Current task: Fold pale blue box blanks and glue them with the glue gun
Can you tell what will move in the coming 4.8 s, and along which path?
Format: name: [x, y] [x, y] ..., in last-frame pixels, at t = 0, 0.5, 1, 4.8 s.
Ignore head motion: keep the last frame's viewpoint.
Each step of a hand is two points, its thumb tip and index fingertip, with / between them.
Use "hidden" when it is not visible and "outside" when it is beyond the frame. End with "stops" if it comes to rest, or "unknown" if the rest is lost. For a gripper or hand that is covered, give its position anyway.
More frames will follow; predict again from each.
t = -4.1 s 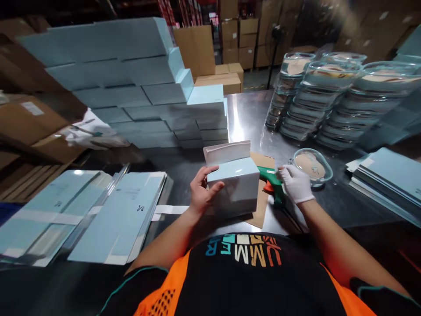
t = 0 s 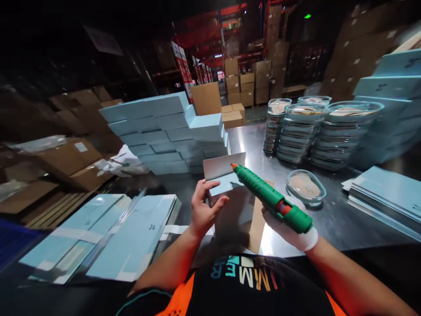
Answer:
green glue gun: hidden [279, 177] [265, 207] [242, 196]
pale blue box: [230, 206] [234, 203] [234, 201] [221, 203]
left hand: [227, 194]/[218, 184] [229, 194]/[220, 184] [220, 190]/[218, 182] [219, 201]/[215, 191]

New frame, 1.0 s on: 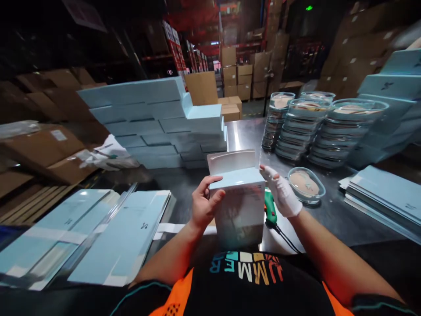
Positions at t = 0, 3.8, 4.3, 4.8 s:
green glue gun: [270, 207] [250, 196] [269, 181] [268, 192]
pale blue box: [238, 202] [220, 203] [221, 199] [230, 205]
left hand: [224, 190]/[220, 181] [220, 201]/[215, 189] [216, 198]/[211, 187] [220, 202]/[218, 192]
right hand: [267, 174]/[256, 173] [242, 208]/[242, 207] [260, 188]/[260, 192] [244, 183]/[241, 179]

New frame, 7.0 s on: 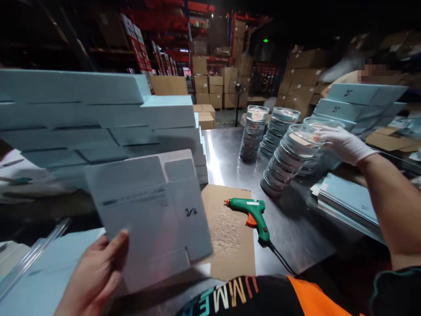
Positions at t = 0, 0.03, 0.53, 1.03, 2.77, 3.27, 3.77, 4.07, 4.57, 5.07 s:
green glue gun: [250, 209] [250, 209] [250, 209] [250, 209] hidden [260, 202] [274, 239] stops
pale blue box: [157, 214] [157, 214] [216, 214] [224, 239] [209, 246] [209, 245] [221, 244] [216, 253] [224, 259] [176, 176]

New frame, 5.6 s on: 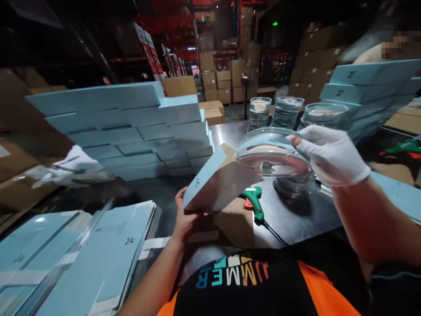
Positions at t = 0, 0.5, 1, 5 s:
green glue gun: [252, 197] [252, 197] [252, 197] [250, 186]
pale blue box: [217, 183] [230, 201] [225, 205] [199, 220]
glass dish with paper insert: [272, 154] [233, 191] [216, 198] hidden
left hand: [207, 208]/[187, 190] [217, 222]/[202, 203] [215, 222]/[202, 198] [237, 198]/[238, 199]
right hand: [284, 139]/[293, 147] [246, 175]/[247, 171] [232, 215]/[230, 194] [245, 199]/[242, 191]

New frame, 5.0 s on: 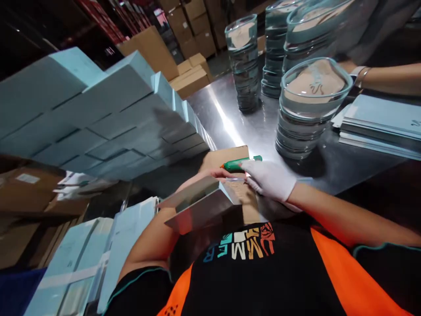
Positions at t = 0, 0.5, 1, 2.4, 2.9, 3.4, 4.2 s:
green glue gun: [238, 165] [251, 167] [253, 167] [256, 175] [255, 172] [236, 176] [236, 176]
pale blue box: [201, 204] [201, 204] [201, 204] [201, 204] [201, 204] [201, 204] [228, 186]
translucent glue stick: [304, 180] [279, 160] [281, 163] [307, 169] [297, 157] [306, 162] [306, 162]
left hand: [230, 179]/[234, 178] [243, 170]/[241, 155] [245, 173]/[245, 159] [249, 179]/[247, 165] [249, 180]/[248, 166] [129, 216]/[145, 205] [205, 214]/[194, 195]
right hand: [240, 179]/[234, 170] [295, 167]/[293, 170] [295, 171]/[289, 170] [311, 172]/[343, 185] [298, 159]/[286, 157] [263, 210]/[251, 188] [224, 178]/[231, 167]

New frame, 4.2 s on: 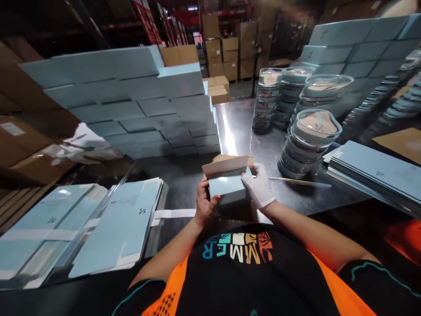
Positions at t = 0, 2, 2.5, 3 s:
green glue gun: [253, 171] hidden [252, 173] [251, 198]
pale blue box: [230, 187] [219, 183] [218, 184] [222, 187]
translucent glue stick: [299, 182] hidden [303, 165] [296, 176]
left hand: [217, 197]/[208, 181] [214, 186]/[202, 176] [202, 181]/[195, 173] [212, 191]/[206, 178]

